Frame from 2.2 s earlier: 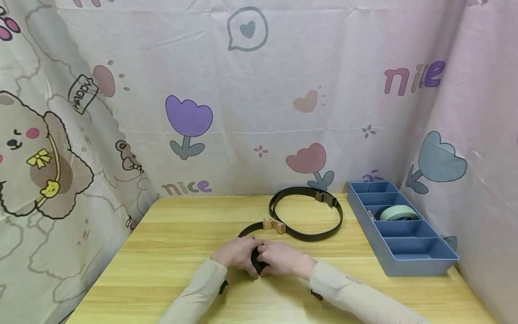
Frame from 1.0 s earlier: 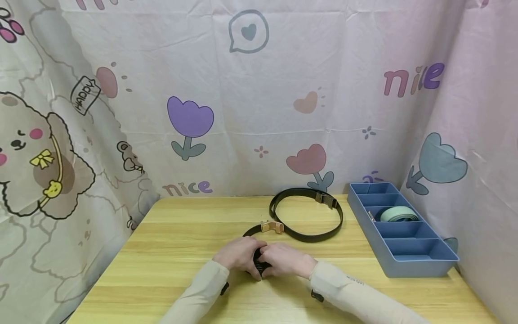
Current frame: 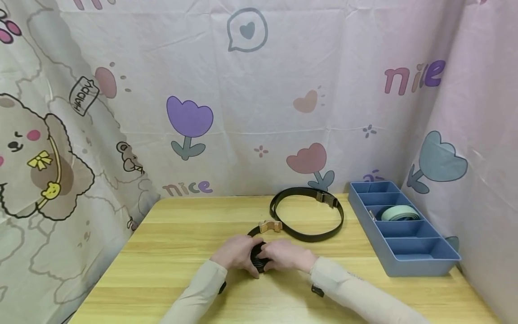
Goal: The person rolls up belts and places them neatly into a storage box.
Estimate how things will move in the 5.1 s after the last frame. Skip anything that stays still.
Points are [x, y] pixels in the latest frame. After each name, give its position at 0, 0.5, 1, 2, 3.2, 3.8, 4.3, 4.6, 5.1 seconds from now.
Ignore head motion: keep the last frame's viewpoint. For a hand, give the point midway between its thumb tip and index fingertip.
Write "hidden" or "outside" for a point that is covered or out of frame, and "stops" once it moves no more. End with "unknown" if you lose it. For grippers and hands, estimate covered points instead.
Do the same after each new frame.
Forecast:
black belt with gold buckle: [258, 257] [261, 256] [261, 257] [263, 255] [266, 233] [284, 224] [311, 214] [332, 213] [381, 207]
left hand: [254, 267] [257, 268] [263, 258] [265, 260] [264, 234] [284, 225] [303, 221] [318, 229] [358, 253]
right hand: [255, 271] [255, 273] [255, 272] [262, 253] [264, 228] [282, 215] [307, 208] [329, 208] [376, 202]

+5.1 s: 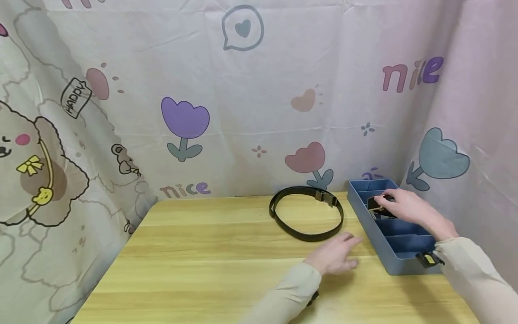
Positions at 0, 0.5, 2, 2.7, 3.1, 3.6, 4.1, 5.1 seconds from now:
black belt with gold buckle: [380, 206] [401, 221] [395, 229] [408, 228] stops
left hand: [358, 253] [385, 269] [389, 275] [329, 249] [301, 245] [272, 227] [268, 222] [249, 231]
right hand: [375, 201] [392, 212] [387, 226] [351, 228] [315, 240] [298, 245] [303, 252] [279, 249]

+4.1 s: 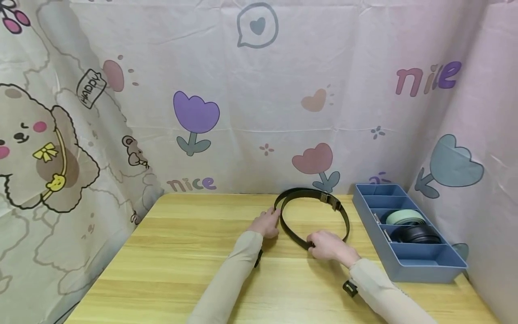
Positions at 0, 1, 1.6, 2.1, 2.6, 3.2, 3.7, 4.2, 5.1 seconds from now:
black belt with gunmetal buckle: [312, 217] [308, 221] [293, 223] [286, 222] [274, 223] [271, 223] [263, 214] [257, 215] [251, 216]
left hand: [273, 221] [254, 228] [241, 233] [225, 235] [208, 235] [201, 230] [194, 231] [176, 239] [172, 238]
right hand: [307, 253] [283, 248] [304, 263] [281, 256] [303, 260] [275, 248] [299, 251] [317, 258] [306, 242]

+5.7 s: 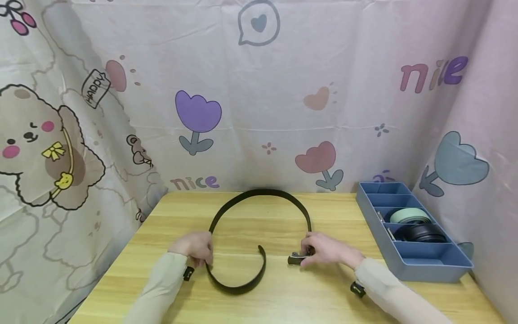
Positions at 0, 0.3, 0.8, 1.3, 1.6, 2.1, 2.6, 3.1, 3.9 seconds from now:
left hand: [202, 265] [207, 273] [203, 242] [184, 252] [192, 252] [245, 269] [251, 281] [282, 270] [282, 267]
right hand: [299, 264] [311, 243] [326, 243] [321, 222] [313, 214] [266, 249] [278, 269] [287, 265] [285, 262]

